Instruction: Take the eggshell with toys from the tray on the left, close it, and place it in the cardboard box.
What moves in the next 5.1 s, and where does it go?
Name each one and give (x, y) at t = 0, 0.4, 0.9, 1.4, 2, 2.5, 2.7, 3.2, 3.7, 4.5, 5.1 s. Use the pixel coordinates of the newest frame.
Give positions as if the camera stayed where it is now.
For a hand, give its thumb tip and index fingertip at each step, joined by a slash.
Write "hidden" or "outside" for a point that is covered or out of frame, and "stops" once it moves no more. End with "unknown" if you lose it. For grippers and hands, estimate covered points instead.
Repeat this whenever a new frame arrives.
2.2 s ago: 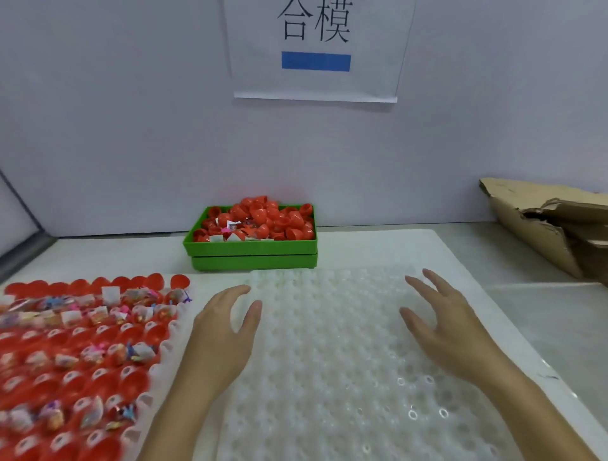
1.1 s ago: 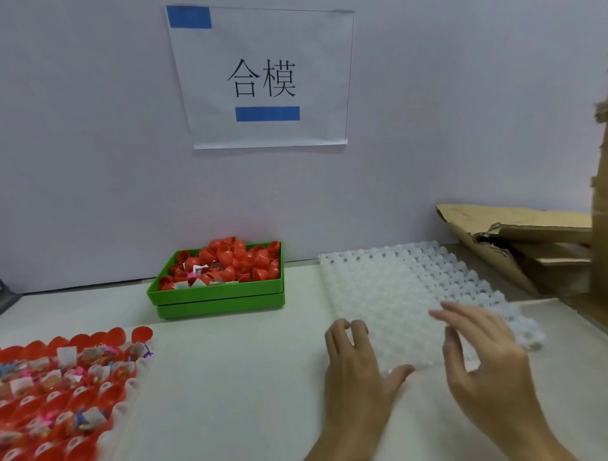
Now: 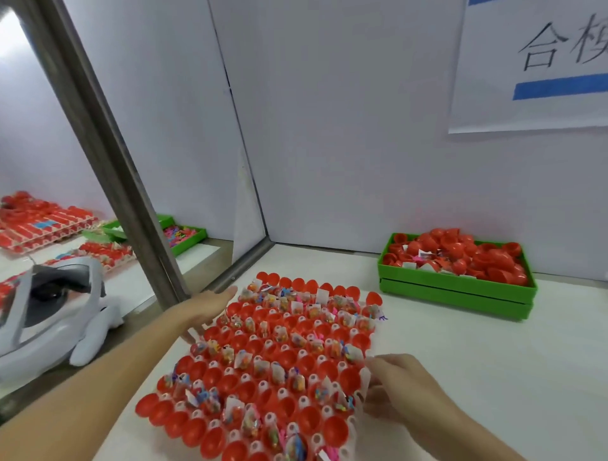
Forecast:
tray of red eggshells with toys: (274, 352) (338, 370) (517, 419) (525, 429) (503, 407) stops
red plastic eggshell with purple toy: (373, 305) (373, 305) (373, 305) (373, 305) (373, 305) outside outside (553, 301) (521, 306) (536, 315) (550, 328)
small purple toy: (382, 317) (382, 317) (382, 317) (382, 317) (382, 317) (382, 317) outside outside outside (606, 336) (557, 300)
left hand: (237, 283)/(214, 299) (272, 294)/(268, 331) (373, 337)/(406, 362) (380, 347)/(392, 346) (489, 294)/(492, 300) (584, 304)/(585, 300) (554, 301)/(558, 295) (593, 362)/(567, 287) (547, 321)/(530, 306) (544, 325)/(537, 311) (554, 338)/(555, 330)
right hand: (358, 359)/(352, 381) (435, 368)/(418, 386) outside outside outside/(607, 301) (602, 321)/(582, 321) outside/(599, 315) (576, 294)/(569, 305) outside outside (560, 296)/(548, 303)

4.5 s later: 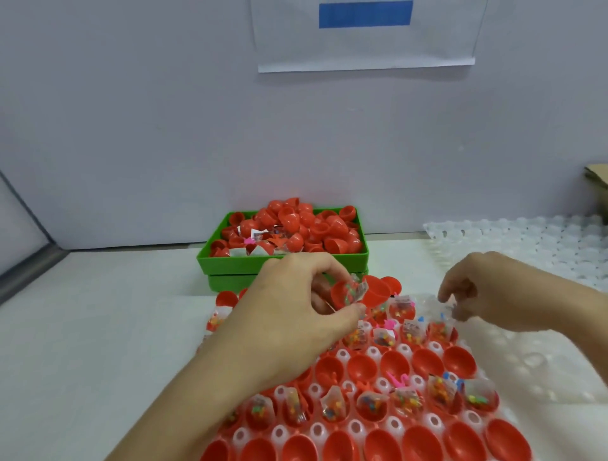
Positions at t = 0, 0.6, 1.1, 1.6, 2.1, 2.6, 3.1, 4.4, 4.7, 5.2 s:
red plastic eggshell with purple toy: (360, 292) (373, 307) (373, 306) (376, 294) (359, 261) (352, 255) (354, 243) (352, 239) (354, 233) (344, 239)
small purple toy: (425, 309) (363, 280) (358, 293) (361, 286) (343, 250) (336, 254) (334, 246) hidden hidden (331, 234)
left hand: (368, 305)/(360, 288) (379, 319)/(379, 309) (383, 314)/(382, 313) (383, 306)/(379, 277) (364, 276)/(356, 258) (355, 278)/(350, 260) (358, 254)/(357, 246) (346, 242)/(356, 223) (345, 243)/(356, 229) (348, 246)/(342, 228)
right hand: (454, 309)/(446, 307) (381, 262)/(365, 277) (371, 278)/(353, 286) (379, 257)/(335, 268) (376, 222)/(350, 240) (372, 260)/(358, 246) (376, 261)/(357, 232) (359, 250)/(346, 227) (358, 240)/(347, 221) (354, 255)/(342, 223)

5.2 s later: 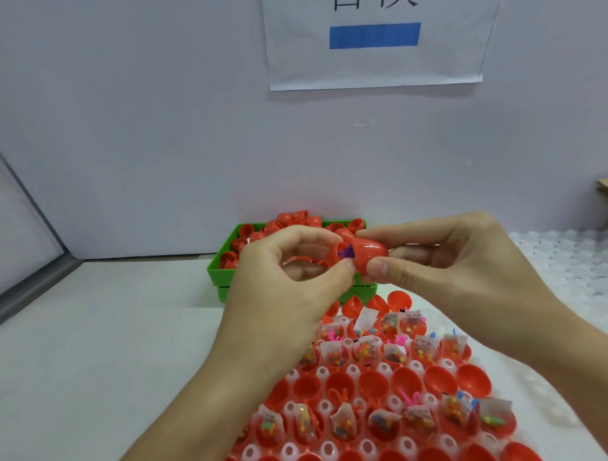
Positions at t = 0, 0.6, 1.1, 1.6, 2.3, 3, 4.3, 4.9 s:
red plastic eggshell with purple toy: (358, 256) (360, 254) (361, 250) (358, 256) (361, 250) (359, 251) (349, 274) (351, 281)
small purple toy: (347, 252) (357, 251) (360, 245) (351, 256) (356, 247) (358, 252) hidden hidden
left hand: (360, 262)/(353, 243) (367, 272)/(358, 236) (374, 266)/(367, 236) (365, 270)/(375, 243) (369, 262)/(374, 244) (377, 276)/(366, 230) (357, 285)/(368, 254) (361, 290)/(354, 277)
right hand: (366, 271)/(354, 238) (368, 270)/(355, 237) (372, 264)/(359, 235) (370, 271)/(359, 238) (375, 266)/(360, 231) (365, 267)/(356, 232) (362, 281)/(339, 262) (340, 287)/(328, 271)

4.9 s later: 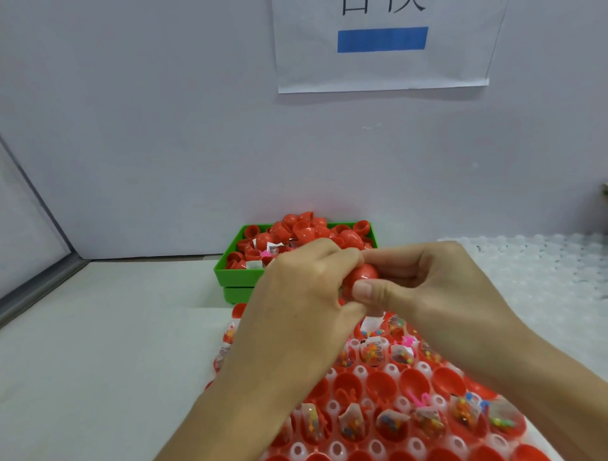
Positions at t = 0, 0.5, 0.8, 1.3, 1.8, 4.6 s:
red plastic eggshell with purple toy: (360, 280) (362, 274) (359, 278) (356, 264) (358, 264) outside
left hand: (369, 290)/(363, 277) (368, 268)/(374, 245) (367, 275)/(373, 246) (337, 246)/(364, 242) (357, 254)/(369, 262) unknown
right hand: (349, 287)/(338, 271) (366, 266)/(333, 259) (366, 270)/(334, 253) (362, 272)/(350, 247) (365, 260)/(360, 244) unknown

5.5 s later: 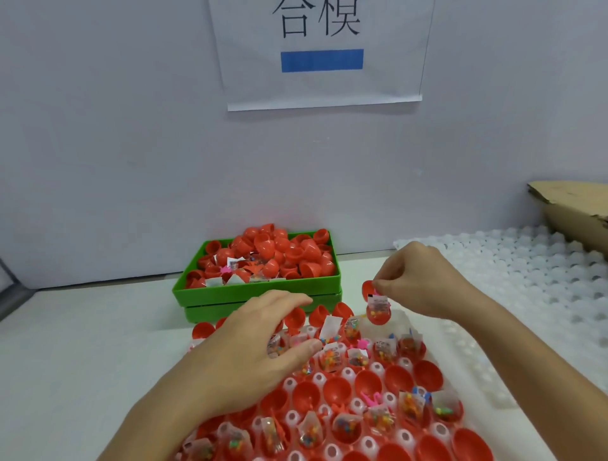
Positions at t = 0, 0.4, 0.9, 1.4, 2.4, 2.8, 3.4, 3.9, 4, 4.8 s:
red plastic eggshell with pink toy: (375, 303) (348, 300) (317, 281) (302, 277) (332, 299) (326, 287) (319, 286) (313, 278) (314, 274) (312, 268)
left hand: (325, 339)/(321, 288) (354, 356)/(334, 282) (329, 308)/(311, 282) (310, 293)/(299, 279) (323, 313)/(324, 286) (319, 306)/(318, 281) (320, 313)/(316, 284) (326, 295)/(310, 258) (327, 292)/(311, 264) (314, 282)/(315, 263)
right hand: (379, 282)/(372, 292) (355, 276)/(363, 295) (334, 262)/(345, 284) (304, 266)/(302, 262) (321, 274)/(309, 285) (339, 275)/(313, 258) (324, 313)/(310, 275) (310, 300)/(299, 267) (315, 295)/(301, 264) (309, 292)/(308, 257)

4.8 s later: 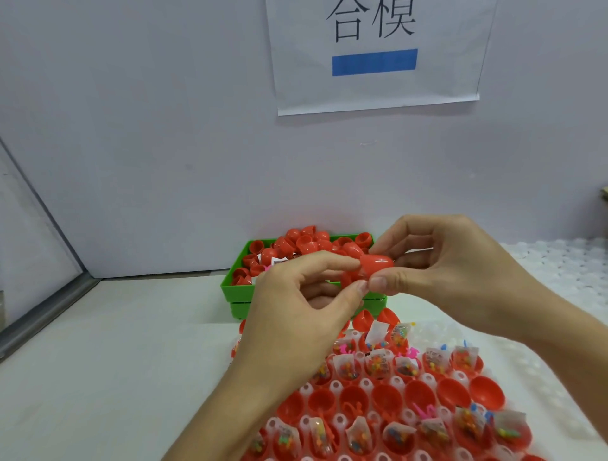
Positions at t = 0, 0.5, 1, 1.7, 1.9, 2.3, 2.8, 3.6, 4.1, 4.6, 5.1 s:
red plastic eggshell with pink toy: (369, 270) (360, 272) (359, 269) (357, 268) (353, 268) (353, 265) (351, 273) (351, 275) (348, 268) (349, 270) (344, 280)
left hand: (369, 285)/(372, 265) (358, 285)/(361, 262) (360, 285)/(360, 254) (368, 285)/(364, 250) (364, 285)/(359, 250) (363, 283)/(352, 235) (354, 286)/(351, 252) (349, 287)/(359, 264) (353, 281)/(349, 256) (358, 284)/(352, 252) (348, 291)/(350, 265)
right hand: (369, 294)/(365, 259) (363, 291)/(363, 268) (364, 281)/(360, 263) (357, 282)/(361, 263) (362, 285)/(358, 262) (364, 279)/(361, 260) (354, 281)/(355, 264) (357, 280)/(352, 263) (356, 275)/(356, 261) (356, 282)/(355, 262) (349, 287)/(346, 271)

